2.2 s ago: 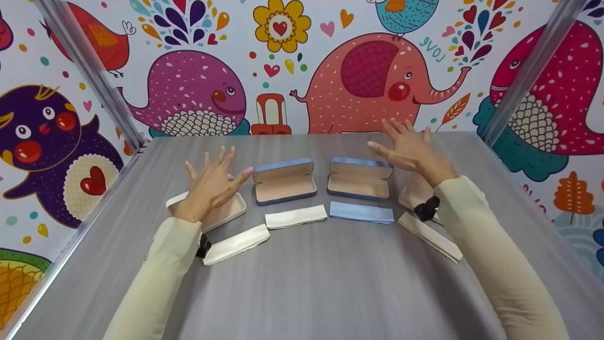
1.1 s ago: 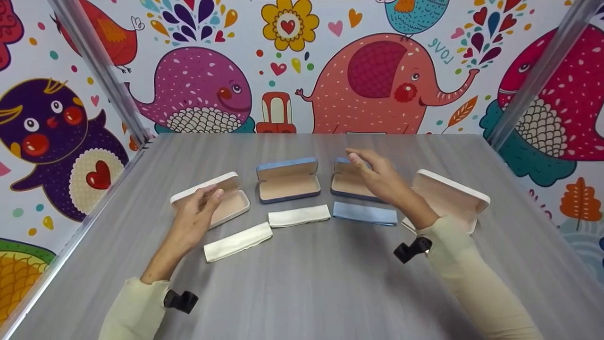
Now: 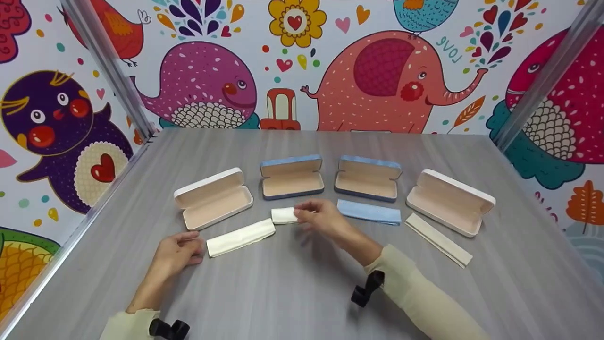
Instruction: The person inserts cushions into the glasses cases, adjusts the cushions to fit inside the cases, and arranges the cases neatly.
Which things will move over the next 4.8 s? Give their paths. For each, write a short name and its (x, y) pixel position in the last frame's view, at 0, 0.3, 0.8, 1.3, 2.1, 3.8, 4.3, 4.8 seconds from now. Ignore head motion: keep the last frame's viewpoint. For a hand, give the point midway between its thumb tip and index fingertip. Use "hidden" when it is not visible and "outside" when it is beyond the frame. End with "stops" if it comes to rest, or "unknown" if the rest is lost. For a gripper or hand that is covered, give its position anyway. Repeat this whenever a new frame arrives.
folded cream cloth: (241, 237) (241, 237) (240, 238) (240, 238) (233, 233) (218, 208) stops
left hand: (200, 242) (205, 245) (209, 249) (209, 251) (205, 242) (189, 222) stops
right hand: (293, 215) (279, 229) (270, 233) (270, 232) (263, 230) (245, 195) stops

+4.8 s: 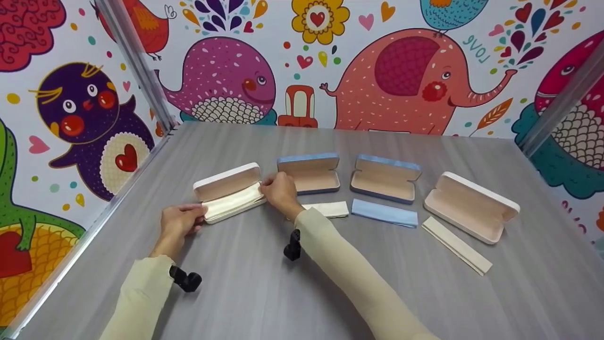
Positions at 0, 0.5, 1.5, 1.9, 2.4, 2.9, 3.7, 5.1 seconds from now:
left hand: (205, 213) (207, 214) (189, 199) (194, 194) (197, 192) (195, 194) (199, 201) (207, 211)
right hand: (261, 192) (261, 191) (264, 168) (259, 171) (259, 171) (259, 173) (256, 179) (260, 190)

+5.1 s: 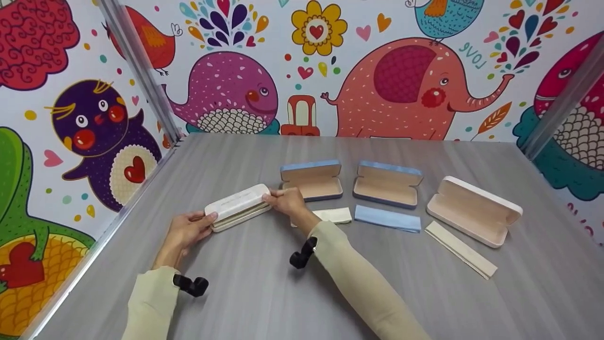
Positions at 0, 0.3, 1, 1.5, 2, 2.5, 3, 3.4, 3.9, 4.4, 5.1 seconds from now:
left hand: (213, 220) (213, 221) (214, 223) (214, 223) (214, 224) (209, 219) (214, 207) (235, 206) (271, 212) (284, 214) (292, 218)
right hand: (264, 198) (265, 199) (265, 201) (265, 202) (265, 203) (265, 200) (279, 195) (296, 196) (320, 200) (339, 202) (346, 209)

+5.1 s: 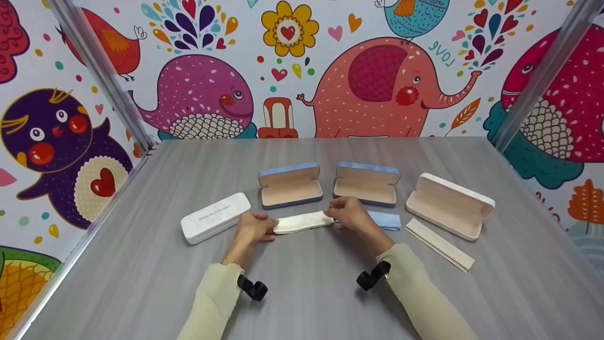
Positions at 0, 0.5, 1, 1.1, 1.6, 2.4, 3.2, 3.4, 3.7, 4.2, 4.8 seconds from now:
folded cream cloth: (303, 222) (303, 222) (302, 222) (302, 222) (301, 221) (297, 213) (295, 207) (294, 207) (294, 205) (292, 196) (290, 191)
left hand: (272, 224) (277, 229) (276, 228) (276, 228) (275, 225) (270, 217) (268, 213) (268, 211) (266, 209) (265, 201) (263, 195)
right hand: (327, 211) (326, 216) (326, 220) (326, 219) (323, 216) (323, 209) (321, 204) (321, 202) (321, 198) (318, 190) (316, 186)

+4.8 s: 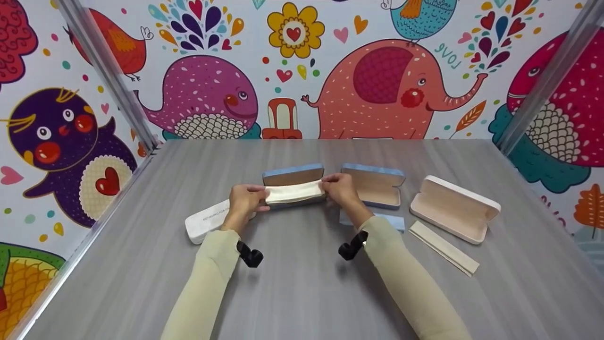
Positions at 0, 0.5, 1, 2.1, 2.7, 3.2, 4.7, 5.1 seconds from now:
left hand: (267, 196) (269, 196) (268, 196) (261, 193) (277, 198) (301, 211) (340, 216) (345, 218)
right hand: (320, 188) (318, 187) (318, 188) (325, 188) (345, 193) (365, 201) (399, 219) (401, 221)

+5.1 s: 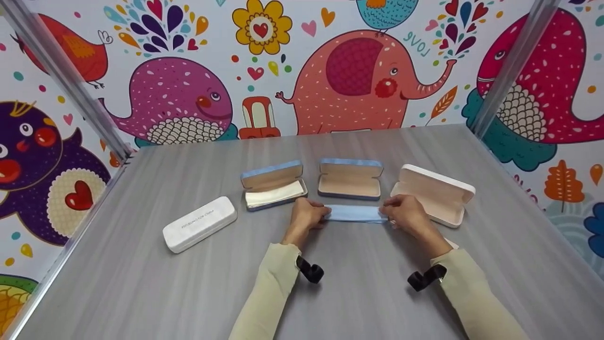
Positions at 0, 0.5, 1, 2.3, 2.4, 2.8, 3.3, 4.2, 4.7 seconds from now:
folded light blue cloth: (356, 213) (358, 213) (354, 212) (350, 202) (350, 201) (350, 192) (350, 185) stops
left hand: (327, 213) (330, 215) (325, 210) (321, 202) (320, 200) (320, 192) (321, 185) stops
right hand: (382, 212) (380, 214) (379, 213) (377, 203) (377, 201) (376, 194) (376, 187) stops

